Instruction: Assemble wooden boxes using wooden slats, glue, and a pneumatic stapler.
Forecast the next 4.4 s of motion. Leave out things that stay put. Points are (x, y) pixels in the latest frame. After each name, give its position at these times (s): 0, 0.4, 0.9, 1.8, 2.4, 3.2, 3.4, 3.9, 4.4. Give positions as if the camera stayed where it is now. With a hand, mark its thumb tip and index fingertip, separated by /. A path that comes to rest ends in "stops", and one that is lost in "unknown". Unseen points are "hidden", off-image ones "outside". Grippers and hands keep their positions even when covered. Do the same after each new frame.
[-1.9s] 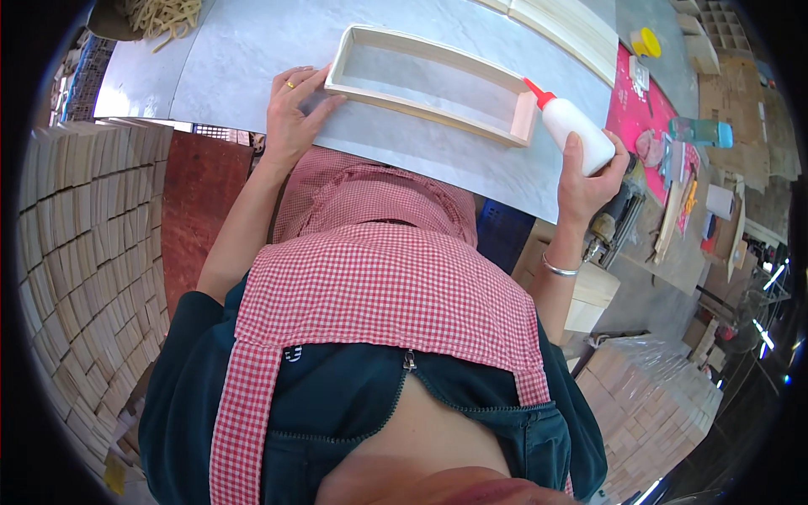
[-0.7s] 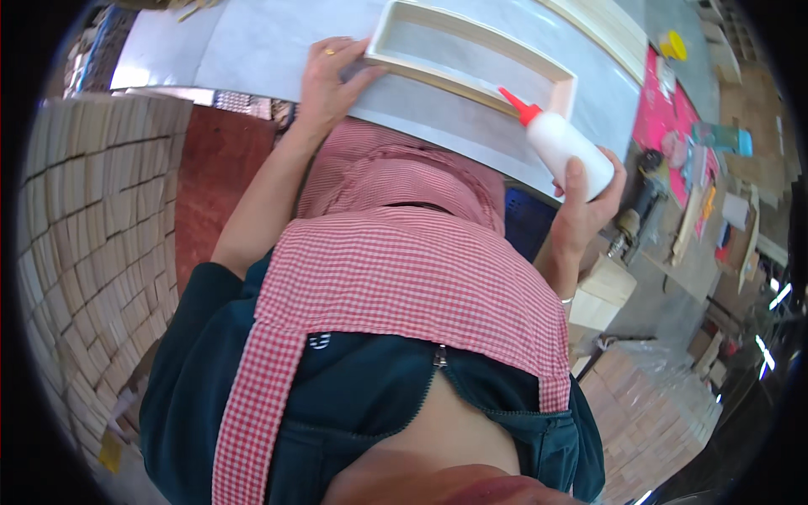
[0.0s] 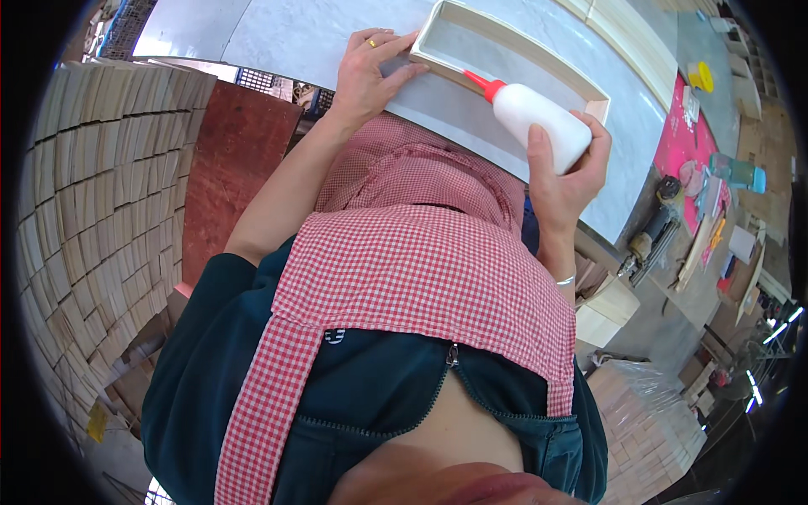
white glue bottle with red nozzle: (535, 121) (591, 172) (625, 214) (701, 140) hidden hidden (686, 148) stops
rectangular wooden box frame: (508, 66) (512, 70) (509, 75) (507, 73) (507, 73) (507, 73) (507, 73) (507, 73) (506, 100)
wide wooden panel: hidden hidden hidden hidden (616, 302) (618, 225) (615, 197) (598, 108) (519, 76)
left hand: (422, 69)/(421, 36) (417, 66)/(416, 35) (412, 66)/(411, 35) (370, 75)/(371, 45) (351, 50)/(340, 29) (375, 44)/(366, 23) (386, 60)/(369, 26) (405, 67)/(399, 42) (419, 59)/(409, 42)
right hand: (530, 130)/(574, 114) (586, 176)/(619, 168) (620, 216)/(644, 216) (683, 135)/(693, 153) (642, 299)/(629, 301) (513, 293)/(510, 310) (549, 330)/(538, 334) (599, 220)/(635, 189) (604, 153)/(614, 103)

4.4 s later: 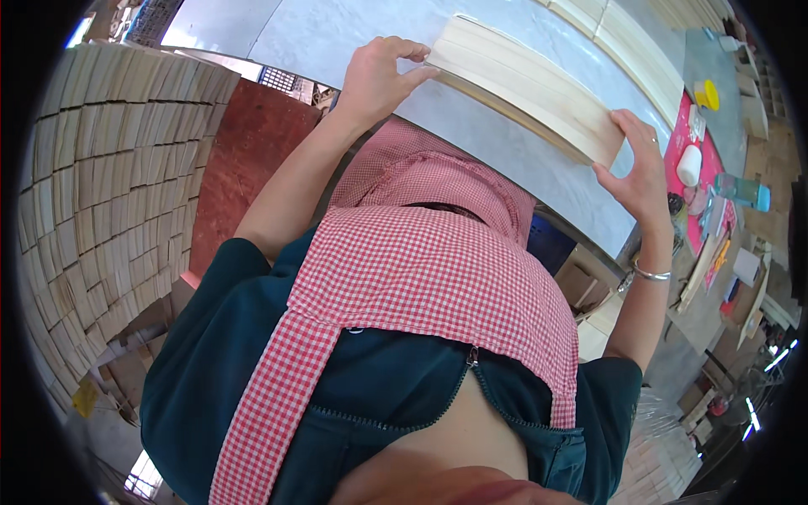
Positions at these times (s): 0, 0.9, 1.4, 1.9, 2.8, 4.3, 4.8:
narrow wooden slat: hidden hidden hidden (700, 262) (619, 99) (536, 53) (535, 57)
left hand: (430, 69)/(422, 52) (417, 68)/(409, 53) (401, 64)/(395, 57) (301, 66)/(297, 47) (522, 17)/outside (461, 8)/(462, 1) (452, 10)/(450, 8)
right hand: (604, 163)/(614, 115) (589, 169)/(602, 149) (584, 167)/(585, 168) (685, 286)/(689, 292) (668, 198)/(670, 192) (616, 111)/(614, 104) (613, 111)/(610, 105)

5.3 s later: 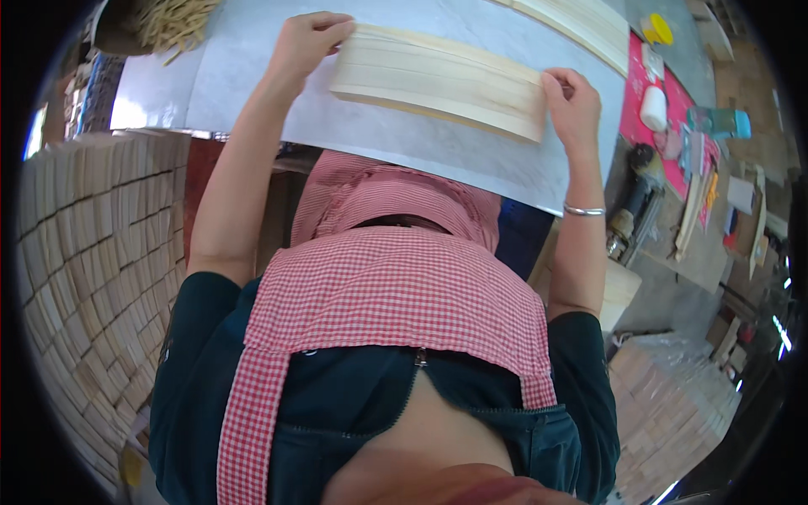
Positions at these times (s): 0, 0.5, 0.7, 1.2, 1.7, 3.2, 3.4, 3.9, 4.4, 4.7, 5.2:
left hand: (349, 28)/(350, 26) (339, 44)/(339, 39) (339, 44)/(339, 39) (407, 60)/(394, 22) (497, 133)/(501, 94) (488, 128)/(490, 95) (489, 127)/(489, 93) (489, 128)/(490, 95) (495, 128)/(510, 89) (493, 128)/(533, 81) (498, 128)/(529, 79)
right hand: (548, 81)/(547, 78) (549, 105)/(550, 94) (544, 104)/(547, 95) (538, 103)/(545, 95) (532, 103)/(541, 96) (523, 135)/(519, 140) (528, 141)/(526, 140) (532, 147)/(532, 150) (533, 151)/(533, 149) (543, 125)/(547, 115) (554, 127)/(558, 119)

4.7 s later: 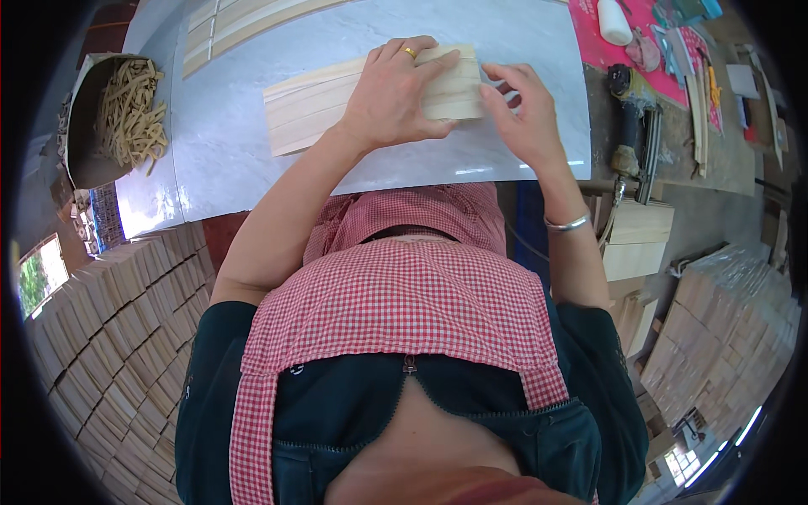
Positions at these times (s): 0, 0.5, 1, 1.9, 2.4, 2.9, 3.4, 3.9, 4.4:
yellow pneumatic stapler: (633, 120) (633, 120) (635, 108) (556, 134) (546, 108) (544, 103) (536, 53) (529, 38) (546, 77)
left hand: (441, 118)/(457, 54) (446, 116)/(451, 55) (459, 104)/(452, 48) (469, 112)/(454, 69) (464, 116)/(450, 72) (462, 111)/(447, 69) (456, 106)/(448, 58) (456, 109)/(447, 61) (330, 143)/(317, 83)
right hand: (487, 94)/(488, 82) (503, 90)/(505, 79) (629, 121)/(644, 125) (551, 171)/(563, 169) (541, 147)/(554, 156) (535, 142)/(543, 159) (536, 93)/(553, 111) (530, 72)/(550, 88) (546, 114)/(565, 132)

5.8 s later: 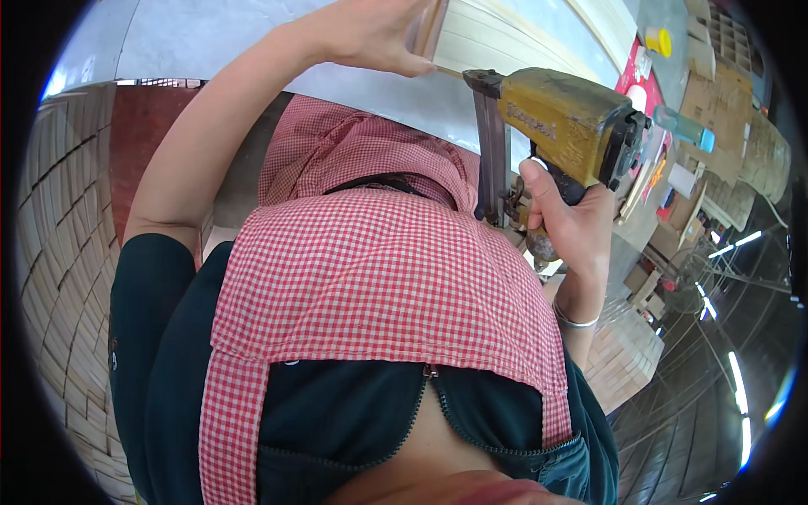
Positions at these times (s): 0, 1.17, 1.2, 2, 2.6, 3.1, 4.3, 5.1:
rectangular wooden box frame: (436, 35) (438, 36) (438, 35) (447, 29) (449, 51) (446, 53) (505, 70) (516, 72)
wide wooden panel: (505, 53) (481, 30) (481, 30) (477, 47) (478, 59) (476, 57) (523, 77) (523, 67)
narrow wooden slat: (537, 28) (504, 10) (504, 9) (491, 7) (475, 4) (474, 1) (527, 32) (538, 36)
yellow pneumatic stapler: (558, 129) (557, 81) (557, 80) (578, 67) (575, 30) (575, 20) (625, 80) (617, 173)
left hand: (417, 72)/(446, 3) (443, 64)/outside (443, 64)/outside (436, 49)/outside (458, 8)/outside (454, 6)/outside (492, 86)/(528, 33) (489, 76)/(526, 21)
right hand: (530, 161)/(536, 164) (517, 122)/(535, 110) (517, 121)/(535, 110) (543, 106)/(558, 100) (546, 66)/(560, 62) (547, 56)/(559, 53) (600, 100)/(602, 109) (596, 182)/(617, 180)

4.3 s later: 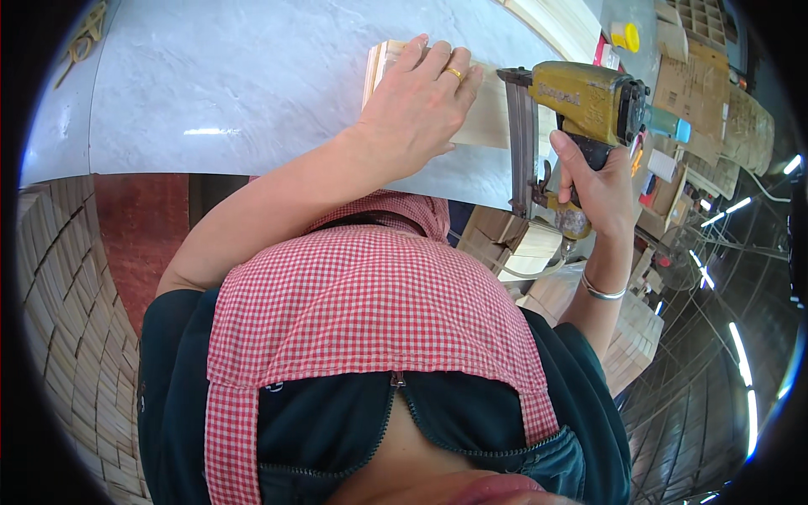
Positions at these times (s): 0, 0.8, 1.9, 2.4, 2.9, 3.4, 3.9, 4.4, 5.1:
rectangular wooden box frame: (454, 111) (465, 114) (204, 93) (201, 86) (211, 104) (223, 108) (212, 103) (227, 111) hidden
wide wooden panel: (473, 116) (471, 108) (196, 95) (194, 86) (207, 99) (221, 110) (205, 99) (224, 118) hidden
yellow pneumatic stapler: (581, 109) (588, 178) (568, 201) stops
left hand: (444, 128)/(474, 68) (438, 121)/(470, 58) (227, 180)/(212, 137) (239, 165)/(224, 114) (246, 144)/(250, 74) (248, 159)/(265, 85) (245, 161)/(266, 91) (246, 164)/(258, 83) unknown
right hand: (553, 137)/(558, 139) (567, 191)/(589, 184) (433, 157)/(441, 169) (335, 163)/(319, 134) (271, 152)/(254, 140) (282, 138)/(273, 123) (273, 99)/(271, 105) (278, 125)/(281, 125) (274, 162)/(274, 146)

